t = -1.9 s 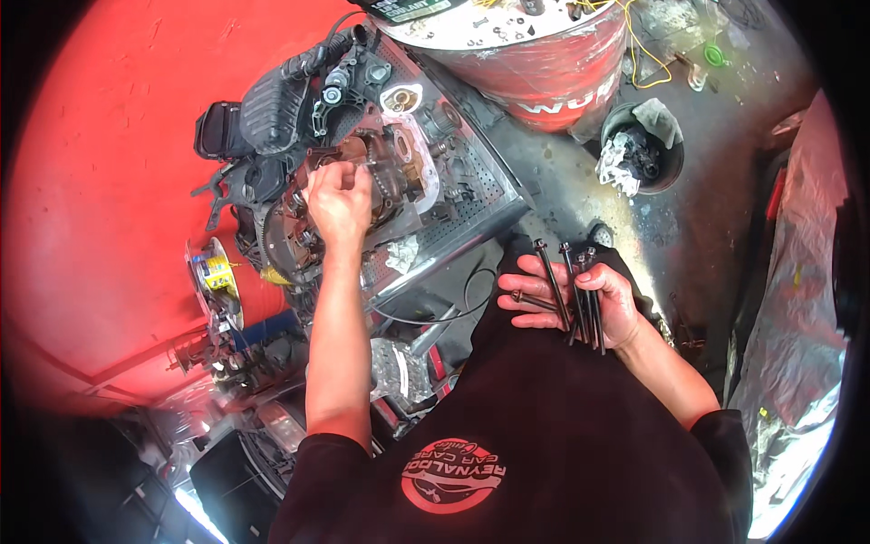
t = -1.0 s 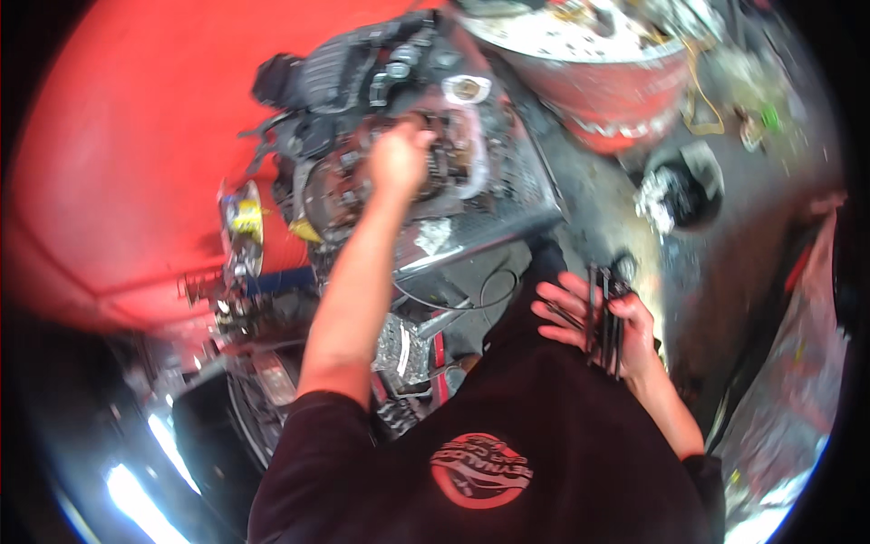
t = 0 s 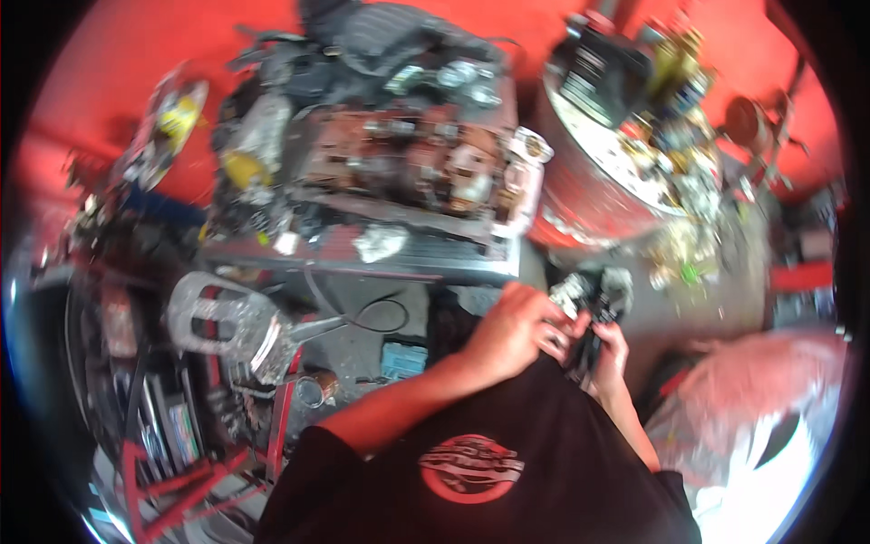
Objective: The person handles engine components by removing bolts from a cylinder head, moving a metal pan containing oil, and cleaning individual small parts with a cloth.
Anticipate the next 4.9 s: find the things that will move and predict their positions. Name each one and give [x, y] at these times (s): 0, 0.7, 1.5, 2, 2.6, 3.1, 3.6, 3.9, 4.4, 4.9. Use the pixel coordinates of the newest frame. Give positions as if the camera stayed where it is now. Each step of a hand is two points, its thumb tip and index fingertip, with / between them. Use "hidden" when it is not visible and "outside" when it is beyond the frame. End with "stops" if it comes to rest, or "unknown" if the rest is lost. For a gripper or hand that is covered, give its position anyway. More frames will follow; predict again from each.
bunch of long black bolts: [590, 347] [583, 344] [586, 349] [588, 353] [594, 373] [599, 367] [536, 333] [504, 325] [491, 324] [473, 286]
long black bolt: hidden [529, 313] [460, 207] [469, 210] [464, 181] hidden hidden hidden hidden hidden
left hand: [548, 323]/[554, 317] [526, 302]/[526, 287] [466, 203]/[467, 191] [468, 204]/[465, 195] [451, 203]/[457, 188] [581, 404]/[594, 387] [501, 367]/[521, 352] [475, 358]/[491, 349] [456, 337]/[462, 315] [327, 180]/[320, 170]
right hand: [602, 322]/[578, 329] [599, 327]/[569, 307] unknown

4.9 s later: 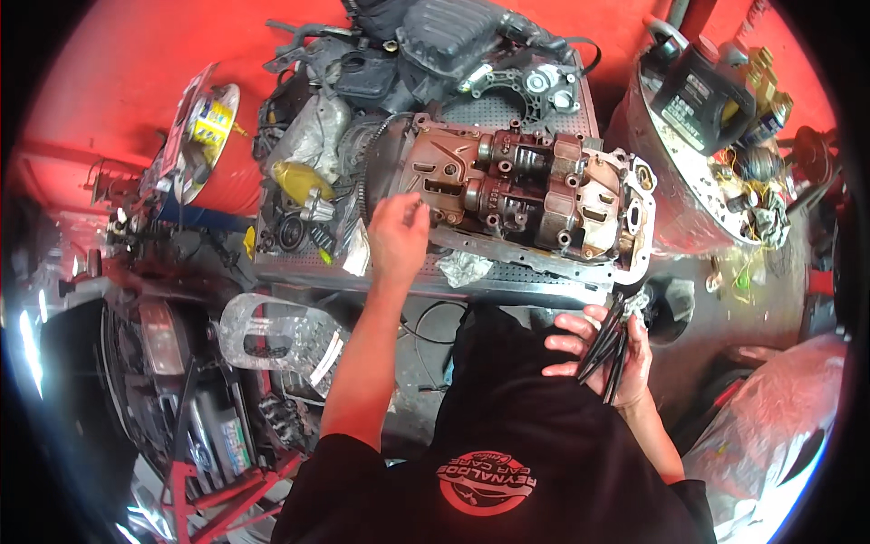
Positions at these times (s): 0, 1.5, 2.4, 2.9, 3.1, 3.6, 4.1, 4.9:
bunch of long black bolts: [609, 347] [615, 365] [550, 318] [557, 322] [556, 320] [554, 327] [578, 295] [619, 272]
long black bolt: hidden hidden hidden hidden hidden hidden [555, 266] [504, 121]
left hand: [423, 208]/[414, 196] [597, 366]/[617, 337] [434, 126]/[436, 119] [457, 111]/[462, 97] [472, 135]/[454, 131] [469, 137]/[462, 131] [540, 245]/[547, 218] [489, 100]/[487, 98]
right hand: [642, 314]/[588, 308] [631, 328]/[595, 315] [559, 306]/[538, 277] [566, 315]/[552, 281] [565, 311]/[550, 280] [550, 314]/[550, 282] [557, 288]/[542, 273] [603, 268]/[590, 259]

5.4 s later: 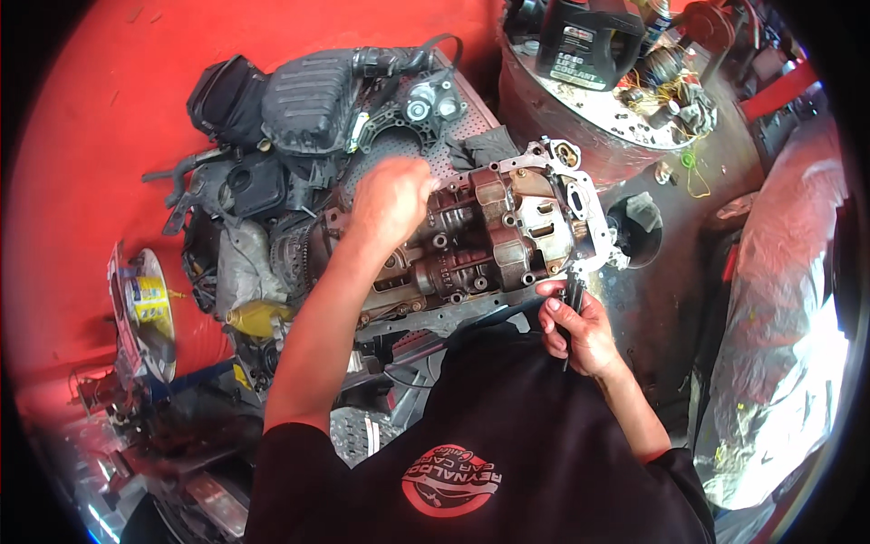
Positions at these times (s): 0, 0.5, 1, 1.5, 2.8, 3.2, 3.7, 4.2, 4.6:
bunch of long black bolts: [571, 306] [575, 321] [597, 313] [588, 312] [578, 324] [569, 342] [607, 309] [626, 307] [622, 317]
long black bolt: hidden hidden [567, 320] [414, 242] hidden hidden hidden hidden hidden
long black bolt: hidden hidden hidden hidden [559, 324] [552, 357] [451, 302] hidden hidden
left hand: [429, 183]/[421, 178] [421, 176]/[412, 176] [581, 335]/[571, 316] [378, 235]/[368, 228] [428, 244]/[432, 228] [537, 352]/[530, 339] [423, 300]/[418, 293] [431, 281]/[411, 293] [433, 289]/[425, 274]
right hand: [553, 301]/[541, 289] [558, 322]/[552, 309] [578, 334]/[574, 325] [569, 326]/[562, 312] [569, 340]/[557, 329] [560, 365]/[552, 354] [593, 318]/[589, 310] [617, 314]/[609, 306] [617, 322]/[606, 316]

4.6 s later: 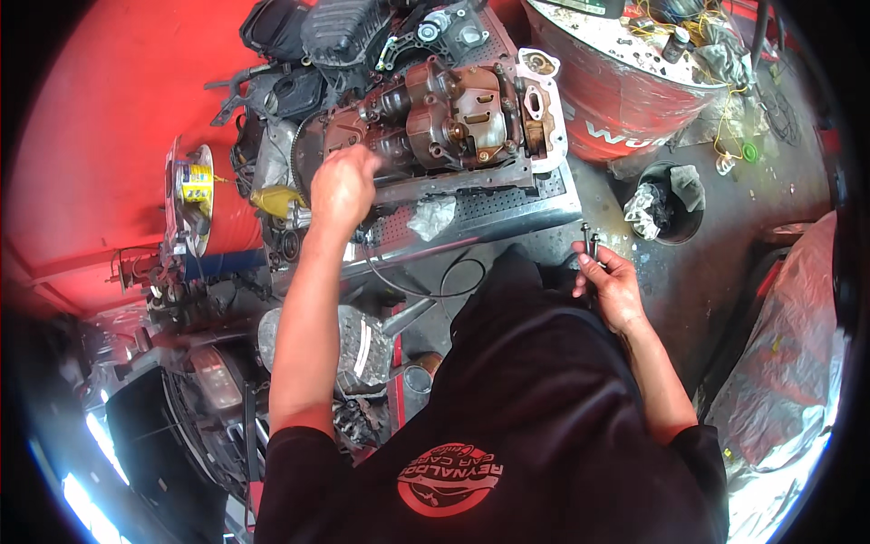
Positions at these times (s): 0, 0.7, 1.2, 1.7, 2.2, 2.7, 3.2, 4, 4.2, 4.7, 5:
bunch of long black bolts: [591, 253] [461, 210] [457, 42] [423, 43] [425, 39] [428, 49] hidden hidden hidden hidden hidden
left hand: [373, 162]/[371, 150] [434, 208]/[435, 185] [389, 159]/[380, 143] [445, 148]/[422, 154] [451, 151]/[438, 161] [454, 185]/[420, 167] [553, 389]/[533, 389] [661, 346]/[663, 349] [673, 352]/[679, 349] [594, 445]/[593, 443] [556, 458]/[558, 455]
right hand: [581, 255]/[573, 246] [453, 224]/[445, 202] [451, 38]/[440, 30] [414, 46]/[413, 40] [421, 47]/[421, 42] [423, 60]/[424, 50] [441, 34]/[431, 34] [437, 7]/[450, 1] [482, 15]/[486, 11] [438, 36]/[445, 26] [428, 50]/[451, 41]

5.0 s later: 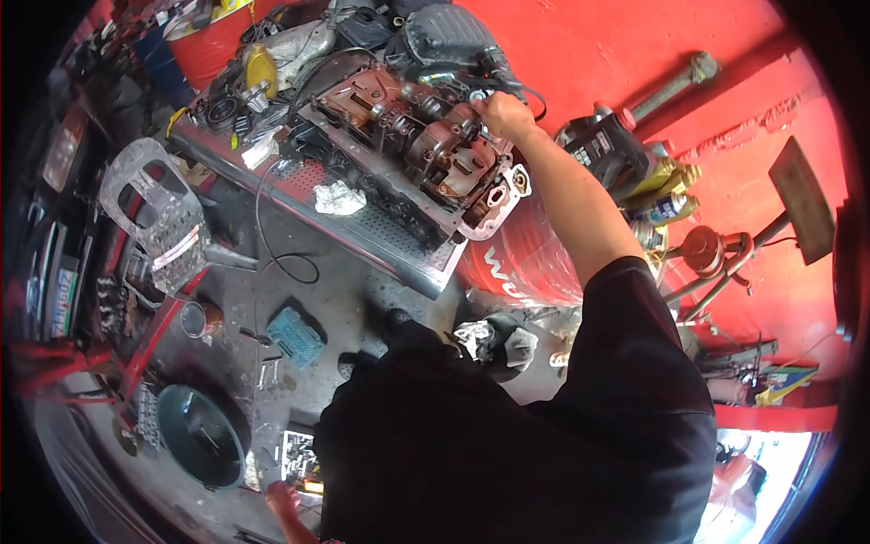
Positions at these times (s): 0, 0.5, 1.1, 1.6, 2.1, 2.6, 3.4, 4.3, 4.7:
left hand: [281, 482]/[284, 481] [313, 467]/[312, 469] [309, 447]/[312, 447] [280, 431]/[281, 431] [250, 338]/[249, 338] [243, 382]/[244, 382] [337, 445]/[333, 448] unknown
right hand: [475, 106]/[489, 117] [467, 104]/[479, 115] [465, 103]/[483, 119] [480, 272]/[487, 260] [473, 322]/[489, 309] [475, 230]/[500, 204] [492, 222]/[499, 188] [102, 440]/[78, 437] unknown

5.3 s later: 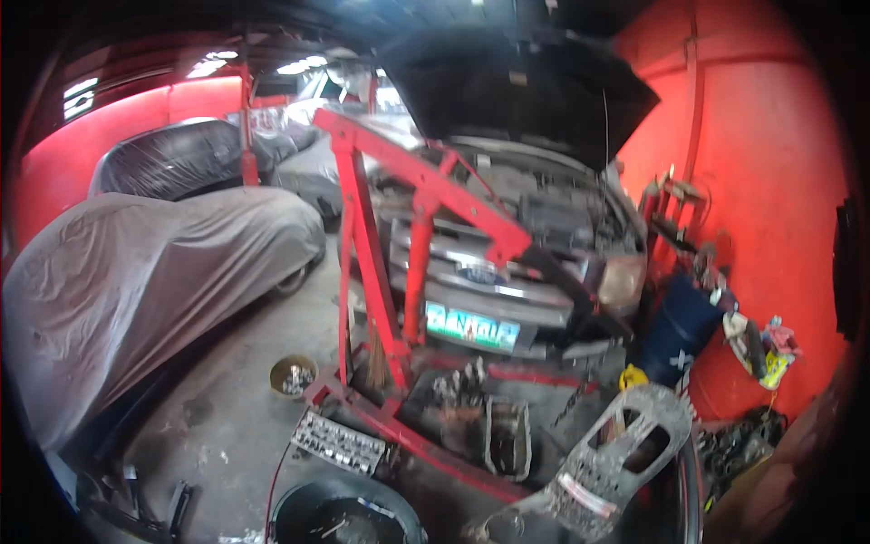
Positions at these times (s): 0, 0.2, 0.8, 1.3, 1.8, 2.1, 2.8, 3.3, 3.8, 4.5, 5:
curved metal oil pickup tube: hidden hidden [508, 447] [508, 447] [508, 447] [505, 453] [514, 437] [537, 409] [537, 417] [535, 422] [514, 452]
left hand: [306, 485]/[286, 467] [364, 464]/[340, 443] outside outside outside outside/[457, 538] outside/[457, 534] outside/[460, 538] stops
right hand: [598, 442]/[611, 396] [635, 407]/[644, 367] outside outside [507, 492]/[510, 487] [501, 471]/[505, 472] [513, 451]/[518, 452] [537, 417]/[540, 422] [541, 425]/[535, 428] [543, 440]/[538, 441] [525, 467]/[529, 466]

